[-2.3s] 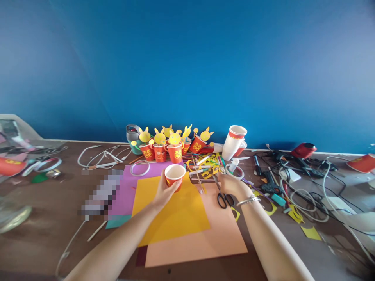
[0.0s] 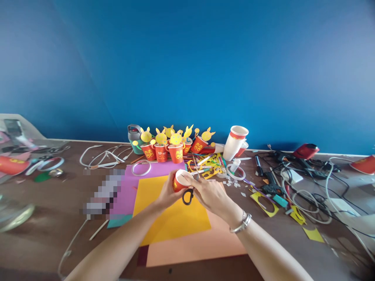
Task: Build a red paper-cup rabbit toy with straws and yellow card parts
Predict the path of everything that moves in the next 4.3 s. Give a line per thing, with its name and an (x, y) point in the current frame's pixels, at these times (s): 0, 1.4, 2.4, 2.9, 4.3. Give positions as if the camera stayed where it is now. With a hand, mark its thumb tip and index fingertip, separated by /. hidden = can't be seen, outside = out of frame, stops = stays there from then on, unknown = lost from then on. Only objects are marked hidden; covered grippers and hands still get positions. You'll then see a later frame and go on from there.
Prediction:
black-handled scissors: (189, 192) (192, 195) (193, 189) (202, 195) (212, 190)
long wooden stick: (197, 168) (197, 168) (197, 168) (197, 168) (201, 182)
left hand: (188, 188)/(182, 173) (191, 192)/(186, 174) (190, 192)/(187, 173) (187, 185)/(182, 172) (185, 183)/(176, 167)
right hand: (194, 188)/(185, 175) (200, 185)/(186, 175) (197, 187)/(186, 176) (209, 185)/(195, 175) (217, 188)/(219, 195)

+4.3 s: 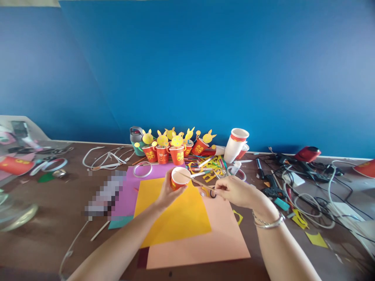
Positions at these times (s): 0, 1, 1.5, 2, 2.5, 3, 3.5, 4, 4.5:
red paper cup: (179, 179) (177, 176) (176, 175) (176, 176) (175, 176) (187, 185) (190, 190) (199, 211) (191, 188)
long wooden stick: (202, 184) (203, 192) (201, 188) (198, 182) (196, 184) (193, 185) (190, 185) (202, 189) (231, 157)
left hand: (186, 185)/(177, 168) (182, 180)/(171, 163) (181, 179)/(170, 163) (182, 179)/(172, 166) (181, 178)/(170, 165) (189, 189)/(184, 173) (194, 198)/(190, 179) (200, 233)/(206, 201) (195, 198)/(189, 178)
right hand: (218, 190)/(219, 197) (207, 196)/(210, 204) (204, 192)/(207, 201) (204, 182)/(205, 190) (200, 185)/(198, 193) (197, 187)/(198, 196) (198, 187)/(206, 204) (201, 169)/(203, 179) (231, 153)/(224, 159)

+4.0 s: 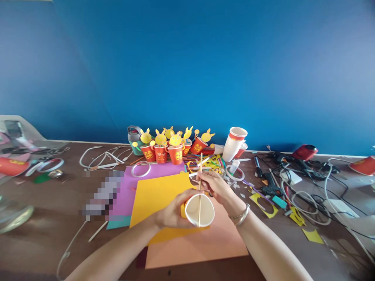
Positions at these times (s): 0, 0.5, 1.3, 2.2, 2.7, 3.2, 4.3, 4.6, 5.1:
red paper cup: (197, 210) (189, 187) (184, 183) (185, 183) (186, 185) (192, 191) (198, 205) (197, 207) (183, 190)
long wooden stick: (200, 188) (229, 156) (202, 172) (197, 186) (192, 184) (186, 178) (213, 166) (211, 170) (233, 157)
left hand: (199, 233)/(204, 200) (194, 197)/(187, 177) (190, 190)/(184, 176) (191, 190)/(182, 178) (191, 192)/(182, 178) (195, 200)/(189, 182) (198, 223)/(200, 198) (198, 225)/(196, 195) (187, 203)/(188, 183)
right hand: (200, 168)/(202, 178) (229, 152)/(223, 158) (202, 174)/(205, 188) (195, 188)/(204, 202) (196, 187)/(207, 202) (194, 186)/(207, 203) (211, 160)/(211, 169) (212, 160)/(212, 171) (234, 150)/(230, 158)

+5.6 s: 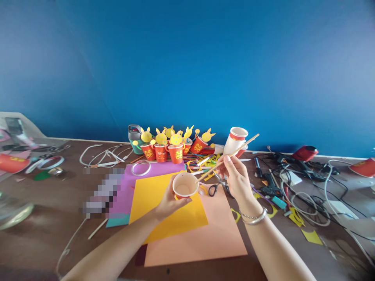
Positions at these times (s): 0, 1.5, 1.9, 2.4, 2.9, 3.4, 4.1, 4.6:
red paper cup: (185, 187) (186, 186) (187, 186) (180, 177) (176, 174) (173, 173) (169, 171) (166, 169)
black-handled scissors: (219, 187) (219, 187) (219, 187) (219, 187) (215, 187) (210, 178) (180, 186) (185, 180)
long wooden stick: (227, 158) (210, 166) (196, 180) (200, 183) (204, 187) (204, 187) hidden hidden
left hand: (190, 198)/(183, 176) (178, 177)/(188, 177) (191, 196)/(191, 178) (184, 183)/(183, 170) (183, 182)/(179, 169) (176, 176)/(174, 169) (164, 168)/(174, 166) (166, 169)/(170, 168)
right hand: (225, 156)/(219, 163) (205, 174)/(204, 174) (191, 189)/(198, 191) (205, 177)/(200, 176) (222, 184)/(220, 174) (219, 175)/(215, 165) (193, 189)/(180, 177) (190, 188)/(184, 190)

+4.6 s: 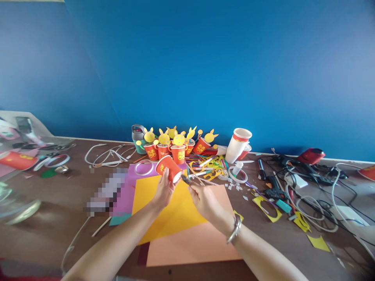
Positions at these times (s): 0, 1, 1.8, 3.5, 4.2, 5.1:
red paper cup: (169, 169) (183, 179) (182, 177) (191, 188) (191, 184) (178, 152)
black-handled scissors: (187, 180) (213, 186) stops
long wooden stick: hidden (202, 182) (205, 179) hidden (202, 186) (198, 172)
left hand: (169, 169)/(173, 168) (188, 187)/(179, 171) (188, 184)/(180, 171) (190, 189)/(192, 178) (191, 191)/(186, 174) (172, 147)/(176, 146)
right hand: (192, 189)/(186, 191) (203, 184)/(204, 186) (212, 178)/(209, 181) unknown

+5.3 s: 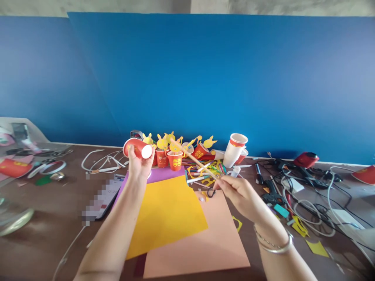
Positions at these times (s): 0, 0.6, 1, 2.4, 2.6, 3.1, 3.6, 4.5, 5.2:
red paper cup: (138, 149) (159, 152) (160, 153) (188, 169) (189, 170) (189, 171) (190, 169) (204, 178) (200, 175)
long wooden stick: (197, 162) (193, 174) (194, 175) (197, 169) (183, 184) (180, 189) (206, 157) (266, 192) (240, 200)
left hand: (135, 144)/(142, 143) (154, 146)/(164, 146) (154, 146)/(164, 146) (186, 163)/(195, 170) (190, 165)/(196, 172) (191, 166)/(197, 172) (193, 166)/(194, 165) (209, 189)/(201, 172) (203, 183)/(195, 168)
right hand: (217, 181)/(214, 191) (210, 186)/(205, 190) (212, 186)/(209, 196) (198, 178)/(200, 184) (200, 181)/(202, 183) (203, 179)/(202, 183) (206, 172)/(208, 176) (222, 171)/(226, 181) (219, 178)/(215, 177)

